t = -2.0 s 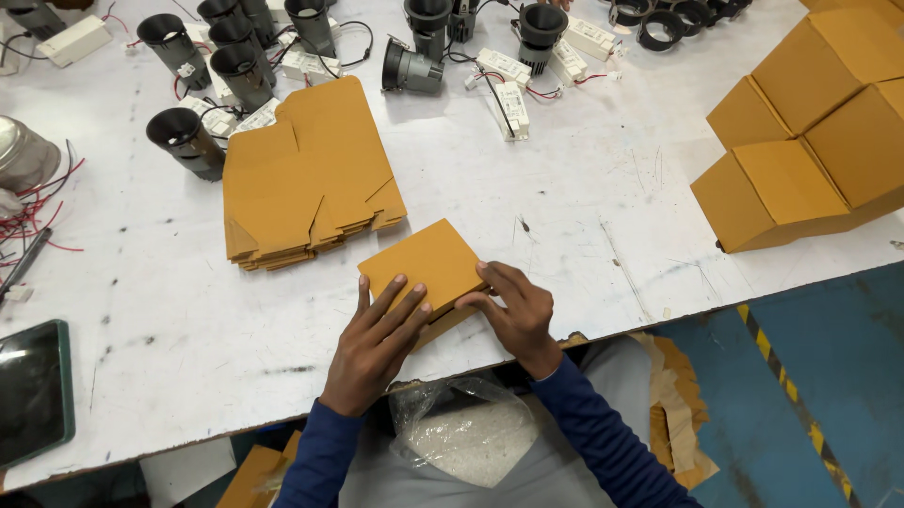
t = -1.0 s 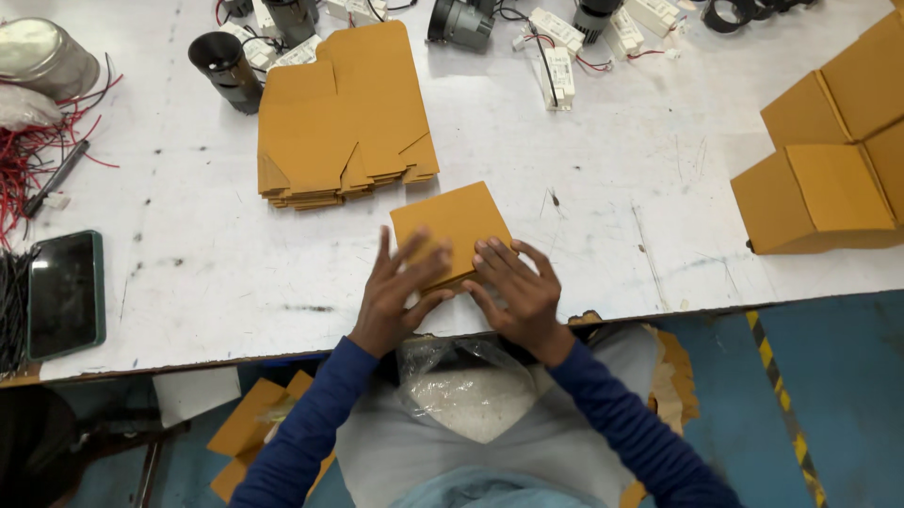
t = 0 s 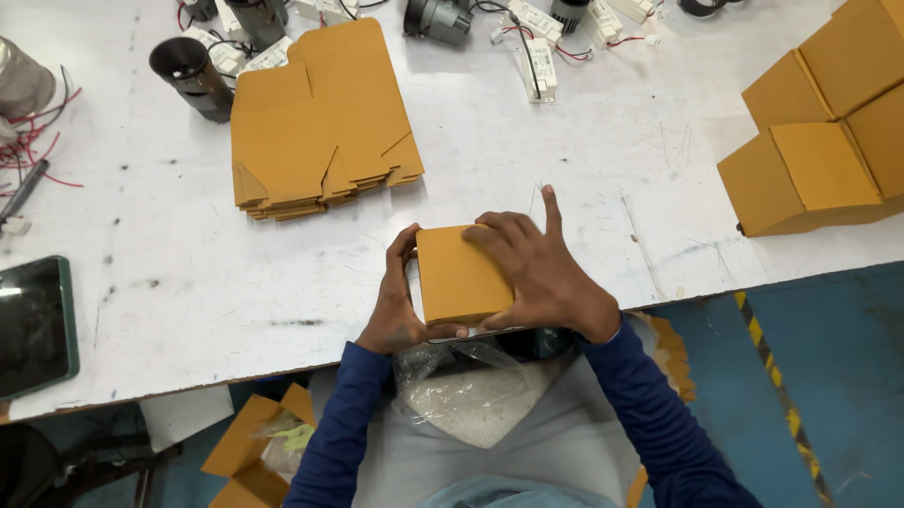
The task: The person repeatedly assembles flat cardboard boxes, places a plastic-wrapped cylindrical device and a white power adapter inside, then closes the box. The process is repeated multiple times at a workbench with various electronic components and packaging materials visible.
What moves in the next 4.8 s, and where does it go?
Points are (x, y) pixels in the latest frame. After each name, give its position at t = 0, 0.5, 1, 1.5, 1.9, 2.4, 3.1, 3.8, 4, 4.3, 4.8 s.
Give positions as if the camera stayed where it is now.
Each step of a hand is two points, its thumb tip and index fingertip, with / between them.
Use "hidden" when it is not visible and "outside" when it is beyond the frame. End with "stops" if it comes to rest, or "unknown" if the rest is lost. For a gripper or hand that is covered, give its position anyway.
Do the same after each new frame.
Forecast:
brown cardboard box: (465, 275) (596, 161) (727, 114) (731, 113) stops
brown folding cardboard box: (322, 116) (322, 116) (322, 116) (322, 116) (322, 116) (327, 106) (474, 253) (506, 321) (512, 300) (490, 333) (461, 425)
left hand: (467, 335)/(414, 226) (442, 281)/(425, 239) (439, 282)/(435, 258) (436, 280)/(435, 262) (436, 267)/(433, 252) (437, 264)/(436, 249) (417, 237)/(297, 176) (453, 250)/(370, 195) (444, 280)/(405, 202) (408, 329)/(397, 269) (442, 443)/(421, 397)
right hand: (477, 333)/(470, 232) (582, 198)/(626, 118) (682, 107)/(766, 53) unknown

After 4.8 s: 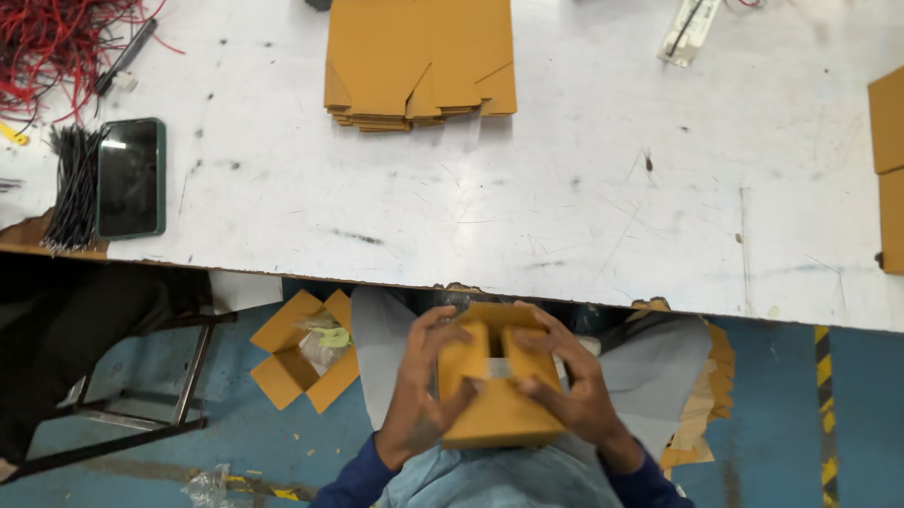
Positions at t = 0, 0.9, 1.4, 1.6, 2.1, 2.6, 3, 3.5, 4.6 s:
brown folding cardboard box: (497, 378) (492, 413) (518, 296) (501, 146) (575, 222) (581, 216) (584, 218) (605, 209) (513, 167)
left hand: (472, 387)/(462, 340) (480, 398)/(480, 366) (440, 331)/(434, 245) (414, 187)/(446, 174) (513, 308)/(449, 170) (557, 281)/(504, 166) (561, 285)/(512, 170) (570, 291)/(520, 170) (503, 255)/(438, 149)
right hand: (522, 378)/(515, 344) (498, 391)/(504, 361) (654, 314)/(632, 271) (675, 317)/(688, 215) (575, 238)/(560, 218) (555, 244)/(545, 225) (561, 236)/(554, 226) (569, 241)/(556, 222) (587, 143)/(573, 129)

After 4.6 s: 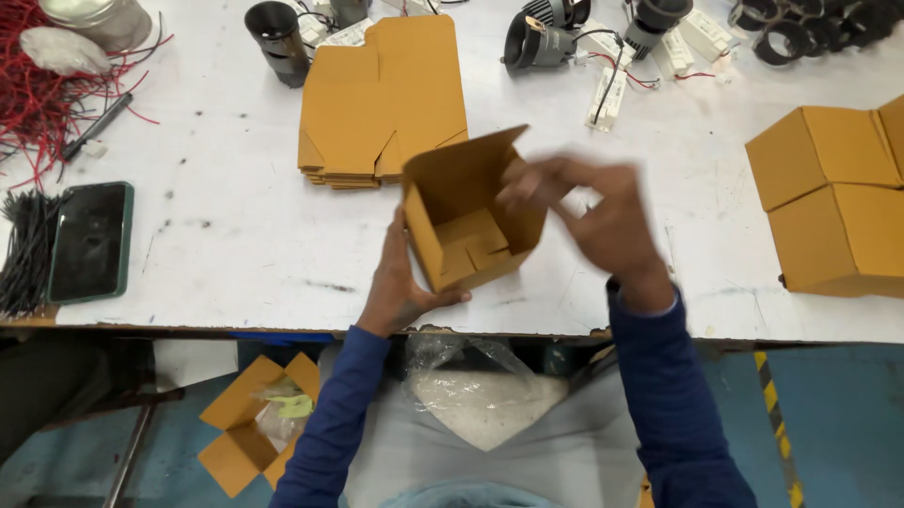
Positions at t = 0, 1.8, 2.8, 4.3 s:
brown folding cardboard box: (473, 219) (470, 257) (455, 202) (455, 202)
small clear plastic bag: hidden hidden (485, 387) (536, 344)
left hand: (470, 298)/(404, 204) (460, 283)/(421, 241) (497, 408)/(485, 374) (469, 331)/(470, 323)
right hand: (536, 193)/(523, 182) (473, 375)/(471, 371) (488, 392)/(496, 389) (552, 354)/(573, 315)

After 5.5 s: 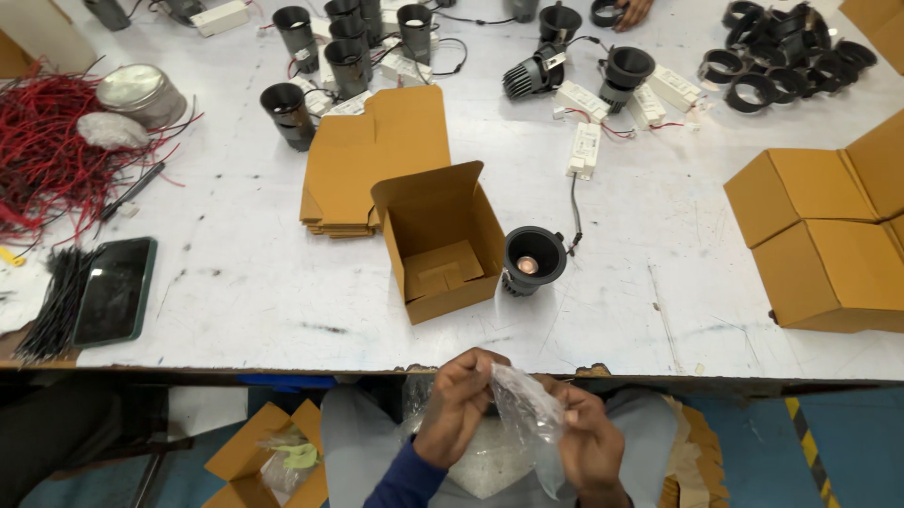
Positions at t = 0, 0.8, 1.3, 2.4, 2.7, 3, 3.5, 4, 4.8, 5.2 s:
brown folding cardboard box: (442, 248) (427, 226) (446, 237) stops
small clear plastic bag: (528, 413) (543, 292) (555, 307) (581, 282) (568, 288) (567, 286) (561, 306) (566, 314) (560, 311) (560, 320)
left hand: (489, 370)/(495, 375) (521, 271)/(505, 267) (522, 279)/(511, 287) (539, 281)/(535, 278) (530, 278)/(533, 278) (510, 269)/(527, 276) (526, 274)/(523, 283) (527, 281)/(531, 292) (521, 284)/(524, 294) (532, 290)/(530, 293)
right hand: (573, 405)/(546, 399) (562, 249)/(560, 249) (580, 266)/(581, 265) (598, 266)/(588, 259) (599, 271)/(585, 270) (609, 273)/(595, 272) (600, 298)/(582, 301) (604, 304)/(587, 306) (591, 302)/(576, 305) (594, 298)/(579, 299)

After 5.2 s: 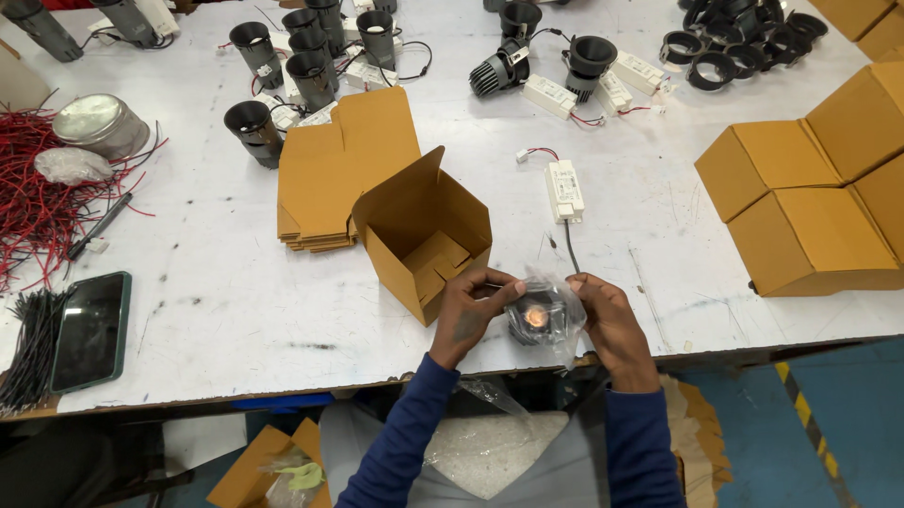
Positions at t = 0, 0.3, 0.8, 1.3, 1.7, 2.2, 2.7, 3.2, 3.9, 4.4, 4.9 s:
black cylindrical spotlight: (540, 312) (540, 311) (547, 313) (542, 318) (546, 314) (555, 318) (559, 326) (560, 320) (555, 324) (560, 323) (570, 286)
small clear plastic bag: (548, 312) (549, 308) (558, 317) (552, 317) (552, 311) (561, 318) (564, 328) (566, 326) (557, 329) (560, 328) (571, 286)
left hand: (517, 285)/(515, 288) (509, 282)/(508, 291) (519, 293)/(521, 288) (508, 294)/(512, 290) (495, 294)/(504, 282) (509, 303)/(511, 286) (519, 334)/(526, 316) (513, 336)/(518, 311) (503, 339)/(505, 319) (518, 348)/(517, 327) (426, 299)/(355, 262)
right hand: (579, 287)/(565, 289) (565, 293)/(553, 288) (572, 282)/(562, 283) (565, 293)/(554, 291) (570, 293)/(557, 292) (591, 301)/(575, 302) (571, 325)/(565, 312) (591, 328)/(584, 311) (593, 329)/(579, 327) (582, 351)/(595, 294) (530, 334)/(563, 267)

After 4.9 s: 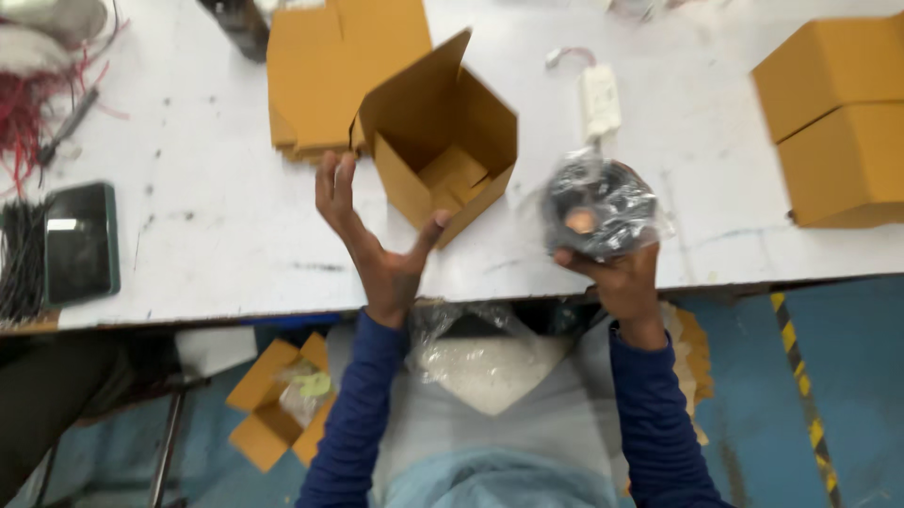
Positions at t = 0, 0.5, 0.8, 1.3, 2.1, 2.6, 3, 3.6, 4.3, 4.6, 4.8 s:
brown folding cardboard box: (442, 148) (462, 163) (472, 169) (473, 170) (473, 171) (474, 175) (483, 173) (483, 180) (488, 178) stops
black cylindrical spotlight: (599, 209) (456, 171) (452, 199) (462, 204) stops
white power adapter with red wires: (599, 100) (599, 100) (599, 100) (599, 100) (665, 60) (447, 162) (446, 161) (484, 206) (472, 150) (480, 208) (478, 220)
small clear plastic bag: (600, 209) (453, 170) (444, 202) (452, 206) stops
left hand: (440, 219)/(361, 175) (421, 202)/(411, 166) (439, 199)/(424, 175) (444, 195)/(427, 176) (441, 197)/(427, 173) (438, 206)/(411, 158) (439, 215)/(396, 150) (432, 217)/(397, 142) (444, 213)/(406, 136) (450, 208)/(429, 156) (449, 212)/(429, 158)
right hand: (551, 260)/(593, 187) (467, 199)/(447, 128) (450, 196)/(439, 185) (586, 127)/(617, 117) (638, 113)/(682, 21) (474, 169)/(451, 128) (482, 167)/(465, 131) (502, 216)/(468, 188) (478, 177)/(471, 125) (490, 219)/(467, 178) (508, 221)/(466, 196)

